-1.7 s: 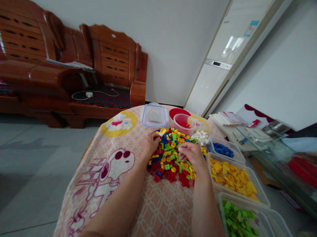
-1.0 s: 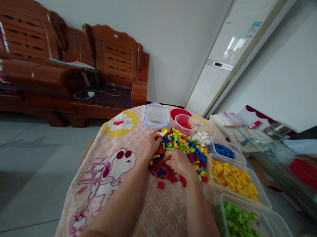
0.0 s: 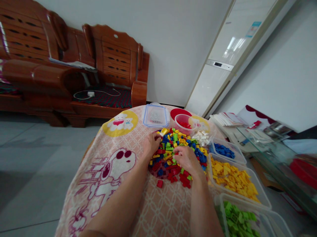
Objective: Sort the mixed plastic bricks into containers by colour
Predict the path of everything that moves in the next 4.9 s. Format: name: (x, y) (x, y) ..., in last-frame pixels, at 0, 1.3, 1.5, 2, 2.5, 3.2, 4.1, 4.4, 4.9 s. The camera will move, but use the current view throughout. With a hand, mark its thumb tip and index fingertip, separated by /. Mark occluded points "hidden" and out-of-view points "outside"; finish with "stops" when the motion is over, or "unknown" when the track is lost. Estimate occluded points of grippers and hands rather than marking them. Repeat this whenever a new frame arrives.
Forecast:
small blue brick: (160, 172) (160, 172) (160, 172) (160, 172) (159, 171) (163, 160) hidden hidden hidden
right hand: (175, 156)/(172, 153) (180, 144)/(182, 145) (205, 142)/(206, 144) (198, 142)/(197, 141) (159, 174)/(161, 172) (163, 159)/(165, 160) (204, 141)/(205, 139) (161, 151)/(160, 151) (150, 164)/(153, 160)

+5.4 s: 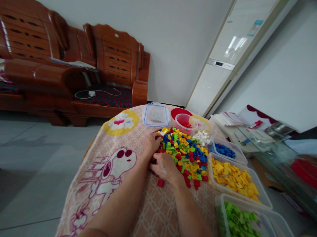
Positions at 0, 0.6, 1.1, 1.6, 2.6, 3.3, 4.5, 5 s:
small blue brick: hidden (155, 158) (158, 157) (169, 146) hidden hidden hidden hidden
small blue brick: hidden hidden hidden hidden hidden hidden (179, 145) (218, 147)
right hand: (151, 166)/(152, 163) (153, 160)/(155, 157) (159, 157)/(156, 156) (169, 147)/(167, 144) (196, 141)/(195, 140) (156, 159)/(161, 158) (178, 144)/(178, 145) (219, 145)/(228, 147)

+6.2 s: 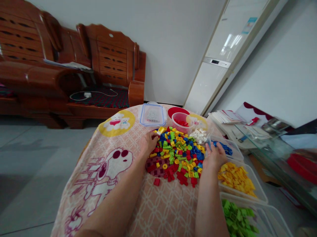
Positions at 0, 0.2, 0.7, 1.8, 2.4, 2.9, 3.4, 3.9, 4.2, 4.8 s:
small blue brick: hidden (209, 143) (223, 147) hidden hidden hidden hidden hidden hidden hidden
small blue brick: hidden hidden hidden hidden hidden hidden (161, 152) (183, 141) (217, 145) hidden
right hand: (212, 141)/(217, 144) (209, 141)/(212, 142) (218, 144)/(228, 143) (209, 142)/(212, 142) (186, 141)/(186, 141) (160, 154)/(157, 155) (160, 153)/(160, 154) (182, 140)/(182, 140) (211, 143)/(221, 143) (204, 143)/(203, 139)

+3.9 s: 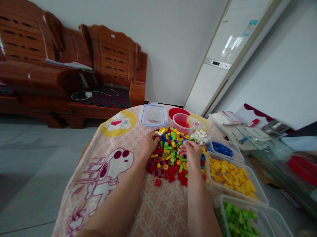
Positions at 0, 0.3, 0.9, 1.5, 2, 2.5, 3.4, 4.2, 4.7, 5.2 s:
clear container of green bricks: (244, 220) (244, 220) (244, 220) (244, 220) (244, 220) (244, 220) (244, 220) (250, 236) (232, 223) (227, 217)
small blue brick: (184, 142) (218, 146) hidden hidden hidden hidden hidden hidden hidden hidden
left hand: (158, 138)/(160, 136) (158, 138)/(160, 136) (158, 138)/(160, 137) (158, 138)/(160, 136) (158, 138)/(160, 137) (158, 138)/(160, 136) (158, 137)/(160, 136) (158, 137)/(160, 135) (158, 137)/(160, 135) (185, 154)/(189, 153)
right hand: (183, 141)/(183, 141) (212, 144)/(221, 145) (205, 144)/(204, 140) (188, 147)/(186, 145) (188, 144)/(185, 141) (183, 145)/(184, 141) (192, 144)/(190, 141) (225, 209)/(222, 208) (209, 188)/(205, 189) (238, 181)/(231, 178)

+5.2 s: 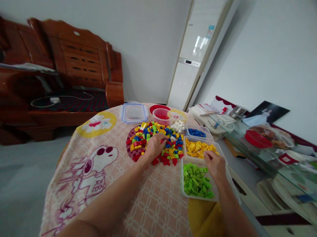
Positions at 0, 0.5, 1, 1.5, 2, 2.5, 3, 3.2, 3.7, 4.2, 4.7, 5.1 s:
left hand: (165, 141)/(168, 140) (174, 154)/(177, 150) (176, 153)/(176, 151) (175, 152)/(177, 151) (183, 148)/(186, 147) (177, 142)/(182, 141) (175, 146)/(181, 144) (177, 146)/(182, 143) (181, 152)/(182, 150) (182, 154)/(183, 151) (191, 153)/(194, 149) (178, 146)/(181, 147)

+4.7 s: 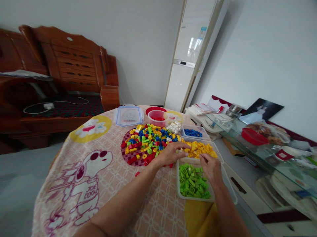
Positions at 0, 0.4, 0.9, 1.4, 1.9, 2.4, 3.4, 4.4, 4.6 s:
left hand: (186, 154)/(190, 149) (174, 147)/(177, 148) (171, 148)/(175, 146) (172, 152)/(177, 149) (171, 152)/(176, 148) (171, 149)/(175, 145) (178, 154)/(180, 154) stops

